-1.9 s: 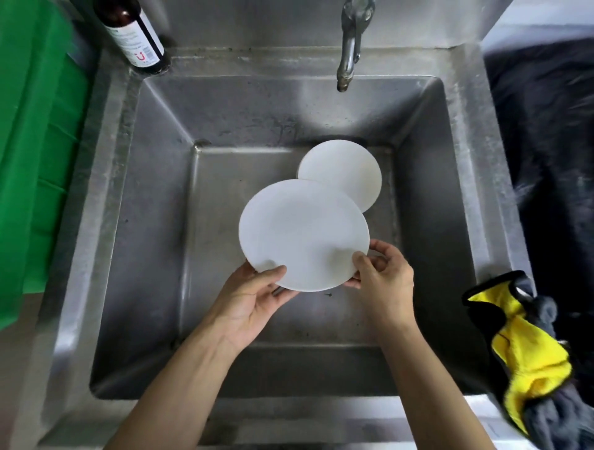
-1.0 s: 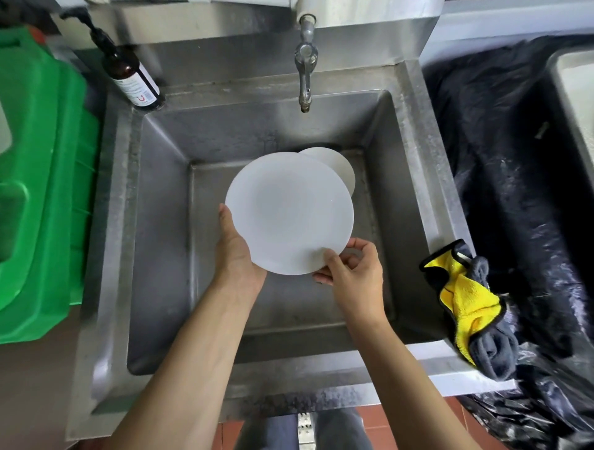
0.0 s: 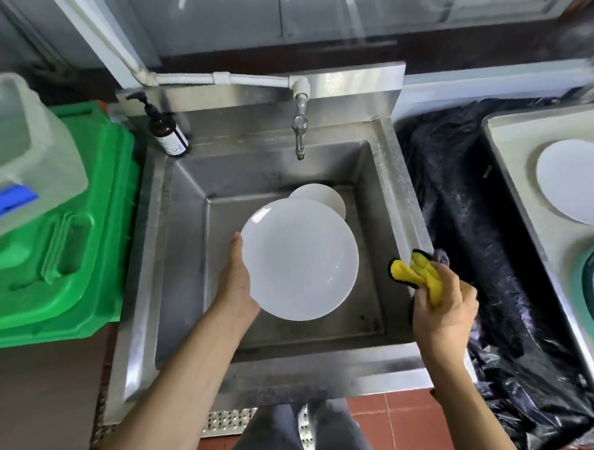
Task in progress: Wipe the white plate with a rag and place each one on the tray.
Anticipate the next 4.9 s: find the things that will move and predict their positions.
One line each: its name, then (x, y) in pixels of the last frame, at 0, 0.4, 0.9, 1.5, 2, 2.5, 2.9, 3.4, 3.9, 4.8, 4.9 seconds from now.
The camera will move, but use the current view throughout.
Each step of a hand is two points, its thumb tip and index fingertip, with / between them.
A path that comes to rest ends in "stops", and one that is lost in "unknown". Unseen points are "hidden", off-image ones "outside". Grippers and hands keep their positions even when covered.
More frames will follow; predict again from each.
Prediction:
white plate: (300, 259) (299, 257) (288, 249) (307, 217) (281, 233) (290, 211) (280, 210) (260, 217) (258, 194) (284, 224) (274, 204)
yellow and grey rag: (424, 275) (318, 214) (296, 209) (267, 214) (289, 187) (257, 216) (259, 228) (305, 199) (222, 220) (242, 186) (248, 223)
left hand: (240, 231)/(269, 238) (244, 219)/(267, 236) (232, 213)/(256, 232) (227, 192)/(260, 211) (219, 197)/(249, 215) (210, 191)/(242, 211) (204, 186)/(236, 208) (179, 183)/(211, 201) (180, 175)/(214, 194) (202, 185)/(234, 205) (195, 178)/(222, 195)
right hand: (419, 288)/(432, 260) (320, 234)/(335, 198) (296, 228)/(306, 192) (260, 231)/(261, 195) (285, 209)/(290, 176) (259, 242)/(258, 200) (263, 256)/(261, 214) (316, 217)/(322, 182) (223, 240)/(210, 211) (251, 216)/(242, 183) (254, 248)/(246, 215)

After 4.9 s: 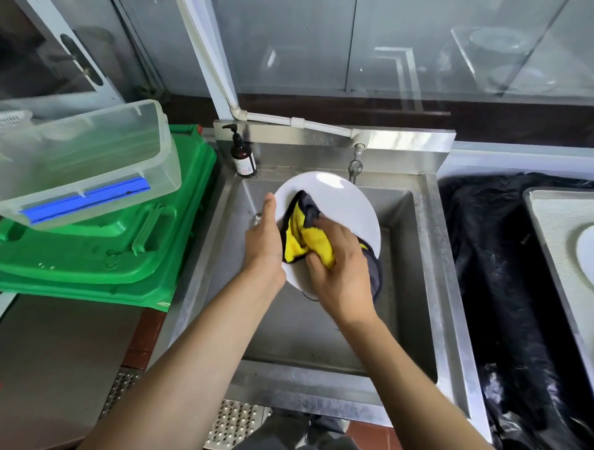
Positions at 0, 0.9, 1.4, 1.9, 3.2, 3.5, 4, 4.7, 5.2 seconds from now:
white plate: (329, 226) (326, 218) (324, 220) (337, 211) (331, 230) (329, 245) (335, 238) (336, 210) (329, 225)
yellow and grey rag: (309, 236) (320, 260) (320, 257) (375, 256) (388, 199) (335, 179) (318, 188) (336, 224) (326, 192)
left hand: (276, 195)/(287, 212) (265, 187)/(280, 212) (266, 185)/(276, 206) (281, 203)/(292, 219) (287, 184)/(296, 201) (302, 186)/(312, 205) (297, 196)/(306, 198) (284, 180)/(297, 192) (285, 186)/(300, 192)
right hand: (309, 256)/(307, 230) (317, 283)/(335, 244) (330, 272)/(327, 246) (354, 238)/(365, 219) (394, 191)/(393, 176) (329, 194)/(334, 169) (315, 202)/(319, 178) (343, 246)/(349, 221) (329, 214)/(333, 189)

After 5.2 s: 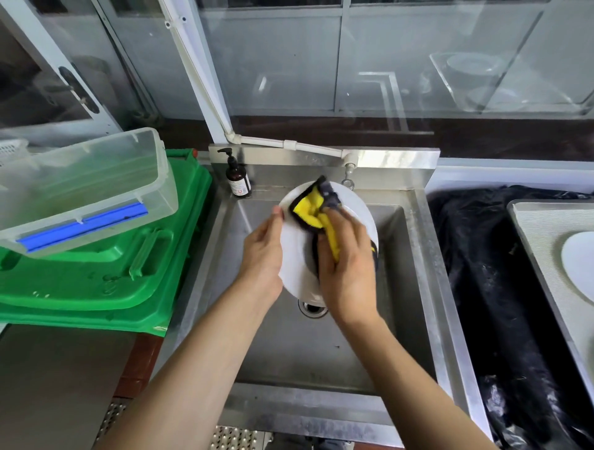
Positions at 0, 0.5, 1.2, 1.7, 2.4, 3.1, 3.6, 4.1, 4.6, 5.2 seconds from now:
white plate: (325, 244) (320, 249) (325, 255) (316, 237) (321, 239) (346, 274) (379, 290) (414, 278) (376, 289) (372, 289)
yellow and grey rag: (320, 212) (335, 219) (306, 199) (368, 250) (320, 285) (434, 289) (434, 334) (435, 366) stops
left hand: (281, 208)/(295, 213) (277, 210)/(286, 223) (285, 209)/(299, 223) (266, 206)/(281, 212) (268, 219)/(288, 229) (310, 236)/(311, 244) (343, 245)/(345, 255) (416, 286)/(397, 295) (402, 324)/(391, 308) (329, 271)/(337, 265)
right hand: (324, 234)/(327, 209) (328, 239)/(331, 216) (319, 203)/(307, 186) (372, 258)/(372, 238) (321, 306)/(313, 287) (447, 301)/(447, 282) (444, 352)/(455, 329) (449, 247)/(432, 276) (430, 295)/(431, 291) (434, 290)/(427, 283)

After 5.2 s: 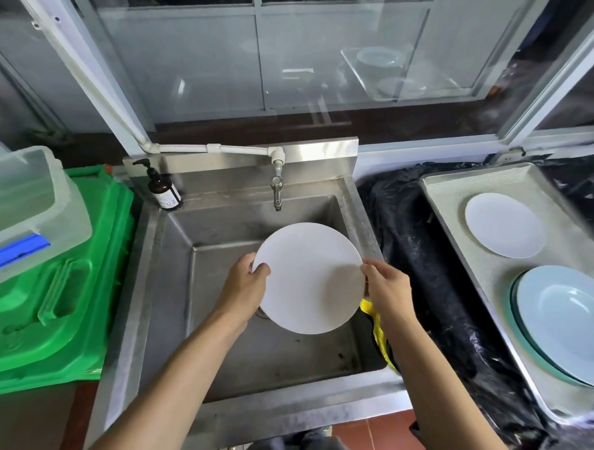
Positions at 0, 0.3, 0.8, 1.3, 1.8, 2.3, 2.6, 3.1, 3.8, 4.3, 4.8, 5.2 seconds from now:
white plate: (309, 278) (328, 275) (414, 262) (483, 247) (512, 226) stops
left hand: (265, 270)/(272, 262) (288, 260)/(296, 256) (384, 243)/(387, 238) (451, 224)/(459, 227) (489, 211)/(487, 206) (489, 213)/(474, 204) (490, 220)/(477, 211) (498, 215)/(493, 207) (390, 246)/(397, 233) (291, 269)/(299, 255) (251, 281)/(256, 271) (264, 270)/(267, 260)
right hand: (364, 268)/(357, 263) (390, 275)/(376, 265) (471, 257)/(459, 262) (541, 241)/(534, 236) (561, 227)/(556, 224) (552, 225)/(549, 225) (550, 227)/(550, 227) (533, 226)/(530, 218) (433, 231)/(424, 222) (343, 260)/(339, 250) (314, 270)/(312, 263) (319, 265)/(321, 258)

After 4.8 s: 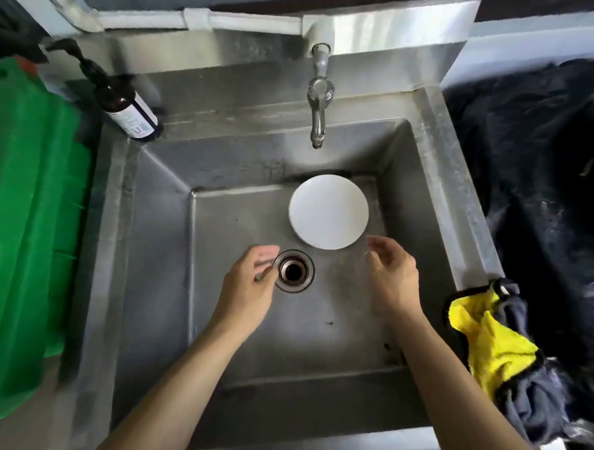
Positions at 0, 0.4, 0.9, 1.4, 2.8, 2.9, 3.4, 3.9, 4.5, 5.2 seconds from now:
yellow and grey rag: (501, 357) (501, 357) (501, 357) (501, 357) (501, 357) (501, 357) (501, 357) (501, 357) (491, 303) (253, 273)
white plate: (329, 212) (329, 212) (327, 213) (322, 220) (281, 287) (279, 286) (271, 281) (263, 296) (297, 305) (327, 297)
left hand: (271, 267)/(279, 251) (288, 236)/(293, 221) (299, 225)/(302, 216) (293, 234)/(298, 217) (228, 281)/(244, 280) (223, 278)/(242, 278) (203, 266)/(237, 263) (178, 273)/(221, 267) (173, 260)/(237, 265) (122, 230)/(215, 286)
right hand: (371, 252)/(367, 238) (368, 230)/(370, 219) (366, 212)/(361, 206) (366, 220)/(364, 213) (329, 284)/(326, 288) (328, 288)/(326, 290) (332, 298)/(333, 298) (445, 343)/(473, 293) (500, 319)/(549, 263) (202, 391)/(190, 295)

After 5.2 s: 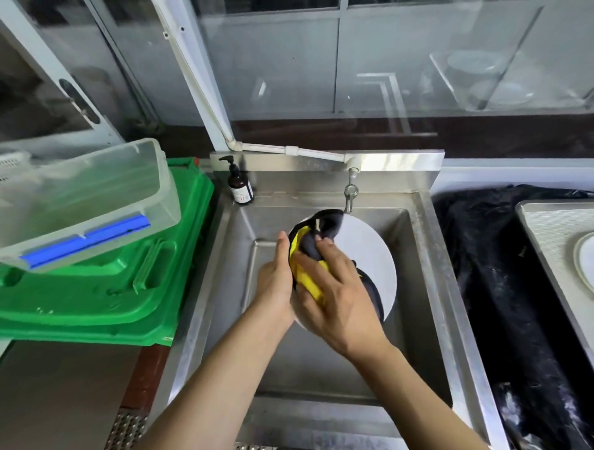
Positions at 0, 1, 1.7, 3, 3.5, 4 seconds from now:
yellow and grey rag: (317, 257) (346, 227) (311, 258) (316, 276) (326, 273) (352, 222)
white plate: (345, 267) (341, 269) (341, 256) (334, 255) (333, 258) (329, 265)
left hand: (282, 231)/(304, 258) (287, 230)/(304, 257) (274, 235)/(297, 254) (271, 222)/(291, 243) (271, 224)/(286, 248) (267, 225)/(285, 246)
right hand: (300, 285)/(301, 253) (336, 242)/(341, 220) (304, 299)/(296, 270) (307, 310)/(301, 283) (319, 296)/(315, 275) (353, 243)/(352, 220)

